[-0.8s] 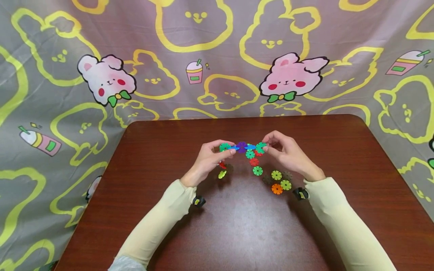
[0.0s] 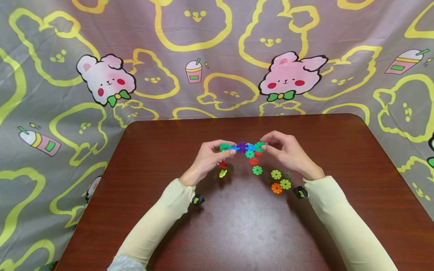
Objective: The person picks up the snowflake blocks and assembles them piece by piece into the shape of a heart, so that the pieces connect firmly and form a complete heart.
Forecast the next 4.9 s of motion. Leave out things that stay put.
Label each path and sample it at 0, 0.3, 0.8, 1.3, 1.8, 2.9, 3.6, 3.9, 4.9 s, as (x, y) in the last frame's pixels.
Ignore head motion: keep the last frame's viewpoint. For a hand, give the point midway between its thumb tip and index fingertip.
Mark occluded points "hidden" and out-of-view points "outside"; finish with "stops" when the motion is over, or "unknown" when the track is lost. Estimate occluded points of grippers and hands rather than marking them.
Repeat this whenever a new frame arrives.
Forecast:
light green snowflake block: (257, 170) (257, 170) (257, 170) (257, 170) (257, 170) (257, 170) (258, 167) (262, 150) (264, 146)
right hand: (261, 147) (261, 147) (260, 146) (259, 147) (259, 147) (256, 172) (259, 167) (264, 150) (265, 144)

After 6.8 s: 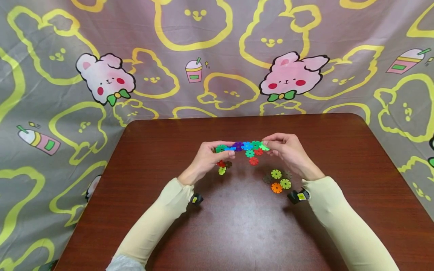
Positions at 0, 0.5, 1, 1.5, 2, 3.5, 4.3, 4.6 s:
multicolored snowflake block chain: (229, 148) (230, 149) (230, 145) (233, 139) (235, 143) (224, 152) (221, 157) (221, 156)
light green snowflake block: (264, 147) (265, 148) (264, 145) (267, 142) (269, 142) (245, 143) (240, 140) (240, 140)
yellow snowflake block: (276, 174) (276, 174) (276, 174) (276, 174) (276, 174) (272, 170) (239, 180) (237, 180)
left hand: (234, 149) (235, 149) (235, 145) (229, 150) (232, 158) (229, 161) stops
right hand: (263, 142) (263, 143) (262, 140) (266, 138) (269, 137) (271, 172) (240, 180) (239, 179)

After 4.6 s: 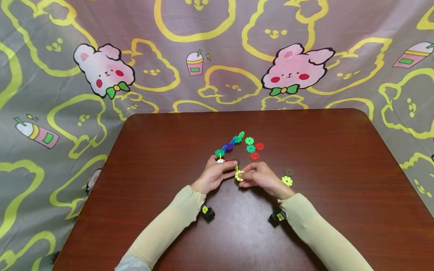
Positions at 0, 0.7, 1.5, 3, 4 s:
light green snowflake block: (241, 135) (239, 133) (234, 133) (230, 132) (229, 132)
left hand: (230, 159) (230, 159) (228, 160) (229, 159) (222, 163)

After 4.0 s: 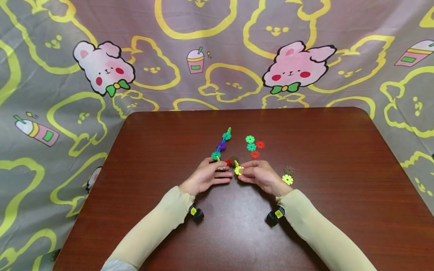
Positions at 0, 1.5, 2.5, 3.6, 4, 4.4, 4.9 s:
yellow snowflake block: (239, 170) (221, 176) stops
brown snowflake block: (289, 170) (289, 170) (286, 166) (230, 176) stops
left hand: (223, 161) (221, 179) stops
right hand: (240, 170) (285, 163) (288, 168) (233, 177) stops

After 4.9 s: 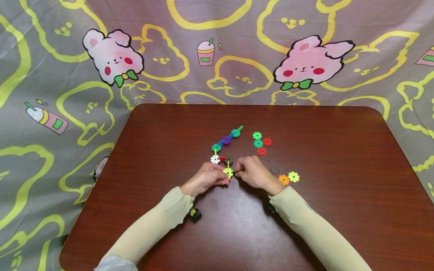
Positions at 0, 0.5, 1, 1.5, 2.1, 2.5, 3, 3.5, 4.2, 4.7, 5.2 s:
yellow snowflake block: (228, 172) (228, 173) (228, 172) (220, 171) (216, 168) (216, 169) (217, 169) (219, 168) stops
brown snowflake block: (235, 173) (234, 174) (233, 175) (226, 176) (223, 174) (223, 174) (225, 172) (227, 172) stops
gray snowflake block: (275, 170) (275, 170) (275, 170) (274, 170) (274, 170) (272, 169) (248, 173) (235, 175) stops
left hand: (228, 175) (228, 175) (228, 174) (220, 174) (219, 170) (220, 168) (223, 171) (225, 170) stops
right hand: (237, 174) (235, 174) (234, 175) (262, 164) (275, 171) (273, 171) (250, 171) (237, 173) stops

